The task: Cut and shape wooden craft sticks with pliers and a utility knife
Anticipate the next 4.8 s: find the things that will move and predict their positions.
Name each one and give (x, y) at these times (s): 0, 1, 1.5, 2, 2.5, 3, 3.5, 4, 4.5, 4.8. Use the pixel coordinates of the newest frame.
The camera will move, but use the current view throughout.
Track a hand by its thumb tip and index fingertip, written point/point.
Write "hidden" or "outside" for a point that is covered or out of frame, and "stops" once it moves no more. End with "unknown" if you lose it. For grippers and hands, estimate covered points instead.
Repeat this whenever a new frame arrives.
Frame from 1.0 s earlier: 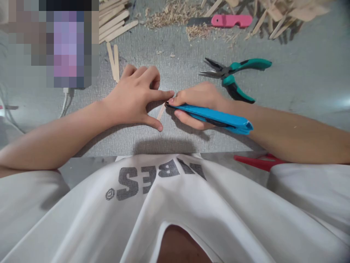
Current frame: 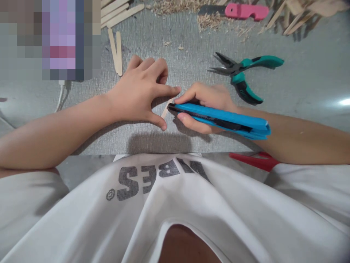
blue utility knife: (220, 119) (213, 126) (230, 117) (228, 108) (224, 112) (227, 108) (228, 108) (233, 106) (230, 108) (230, 110)
left hand: (174, 126)/(172, 95) (175, 124)/(174, 93) (174, 126)/(175, 93) (175, 126)/(173, 93) (167, 129)/(176, 90) (167, 122)/(173, 92) (169, 124)/(168, 93) (173, 126)/(173, 91) stops
right hand: (177, 118)/(172, 107) (179, 117)/(172, 119) (183, 113)/(174, 105) (182, 107)/(176, 96) (183, 109)/(174, 100) (184, 106)/(178, 101) (185, 105)/(179, 102) (187, 104)/(179, 99) (185, 105)/(178, 100) (184, 105)/(178, 103)

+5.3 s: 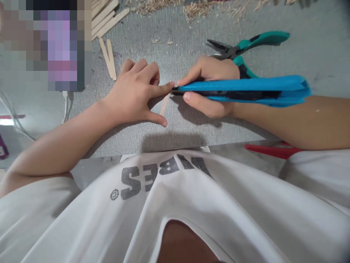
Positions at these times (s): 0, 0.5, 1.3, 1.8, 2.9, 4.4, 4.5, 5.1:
blue utility knife: (241, 90) (226, 105) (224, 107) (224, 108) (226, 102) (218, 107) (218, 109) (225, 90)
left hand: (173, 122)/(172, 87) (170, 123)/(172, 90) (169, 127)/(166, 93) (165, 126)/(168, 92) (170, 123)/(169, 94) (173, 124)/(170, 90) (173, 124)/(171, 88) (171, 123)/(163, 85)
right hand: (183, 98)/(176, 93) (177, 108)/(172, 101) (177, 109)/(170, 102) (175, 110)/(168, 103) (176, 106)/(169, 102) (179, 107)/(170, 92) (179, 107)/(171, 95) (182, 89)/(180, 74)

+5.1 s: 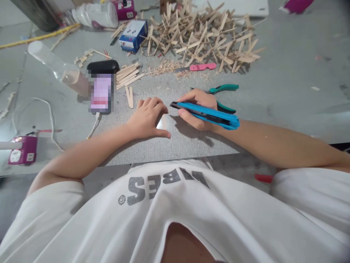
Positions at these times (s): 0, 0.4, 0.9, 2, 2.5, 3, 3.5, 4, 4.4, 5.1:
blue utility knife: (205, 114) (203, 116) (200, 115) (193, 123) (192, 123) (193, 125) (192, 125) (191, 128) (193, 126) (197, 127)
left hand: (172, 140)/(165, 113) (171, 137)/(166, 110) (165, 123)/(159, 121) (163, 122)/(155, 124) (165, 122)/(154, 124) (163, 121)/(155, 123) (161, 121)/(155, 123) (160, 118)/(156, 123) stops
right hand: (178, 113)/(176, 105) (177, 114)/(174, 106) (174, 113)/(172, 106) (168, 125)/(165, 119) (167, 126)/(164, 121) (167, 128)/(164, 121) (168, 127)/(163, 120) (168, 126)/(164, 121) (168, 125)/(164, 121) (174, 126)/(168, 124)

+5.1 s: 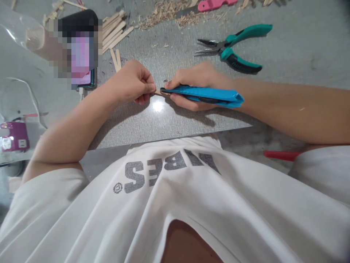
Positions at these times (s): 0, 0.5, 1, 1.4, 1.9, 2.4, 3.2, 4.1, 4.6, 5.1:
blue utility knife: (203, 95) (211, 92) (205, 94) (204, 94) (204, 92) (204, 91) (206, 95) (226, 72) (206, 79) (185, 101)
wooden craft stick: (161, 94) (162, 94) (160, 94) (160, 94) (161, 94) (160, 94) (161, 94) (160, 66) (168, 87) (162, 94)
left hand: (154, 91)/(152, 94) (157, 92)/(152, 95) (160, 93)/(154, 95) (159, 92)/(152, 95) (155, 90)/(152, 96) (153, 91)/(151, 96) (159, 93)/(149, 95) (151, 75)/(149, 79) (176, 97)/(166, 102) (158, 97)/(156, 105)
right hand: (173, 96)/(165, 95) (176, 97)/(168, 89) (171, 99)/(164, 90) (170, 100)/(162, 90) (168, 98)/(163, 90) (169, 97)/(165, 91) (170, 103)/(165, 94) (179, 77)/(178, 73) (167, 87)/(172, 90) (166, 99)/(171, 94)

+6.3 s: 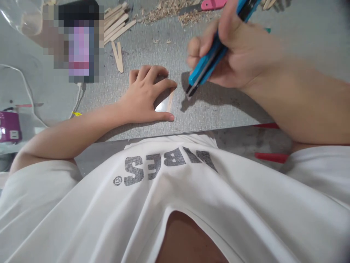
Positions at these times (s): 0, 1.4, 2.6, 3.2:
blue utility knife: (221, 44) (182, 66) hidden (182, 66)
left hand: (175, 123)/(176, 89) (170, 117)/(181, 86) (173, 118)/(176, 95) (176, 121)/(176, 96)
right hand: (222, 5)/(201, 57) outside/(187, 45) unknown

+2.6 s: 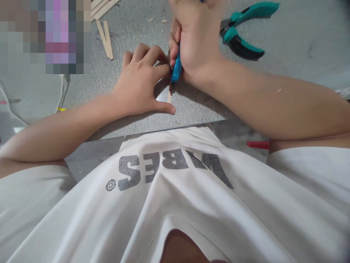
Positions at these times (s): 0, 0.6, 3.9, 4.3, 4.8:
blue utility knife: hidden (181, 50) (200, 21) (182, 57) (177, 61)
wooden craft stick: (170, 95) (170, 95) (155, 69) (144, 63) (147, 61)
left hand: (172, 111)/(174, 85) (175, 115)/(174, 87) (146, 74)/(130, 82) (143, 50)/(121, 62) (151, 42)/(126, 64)

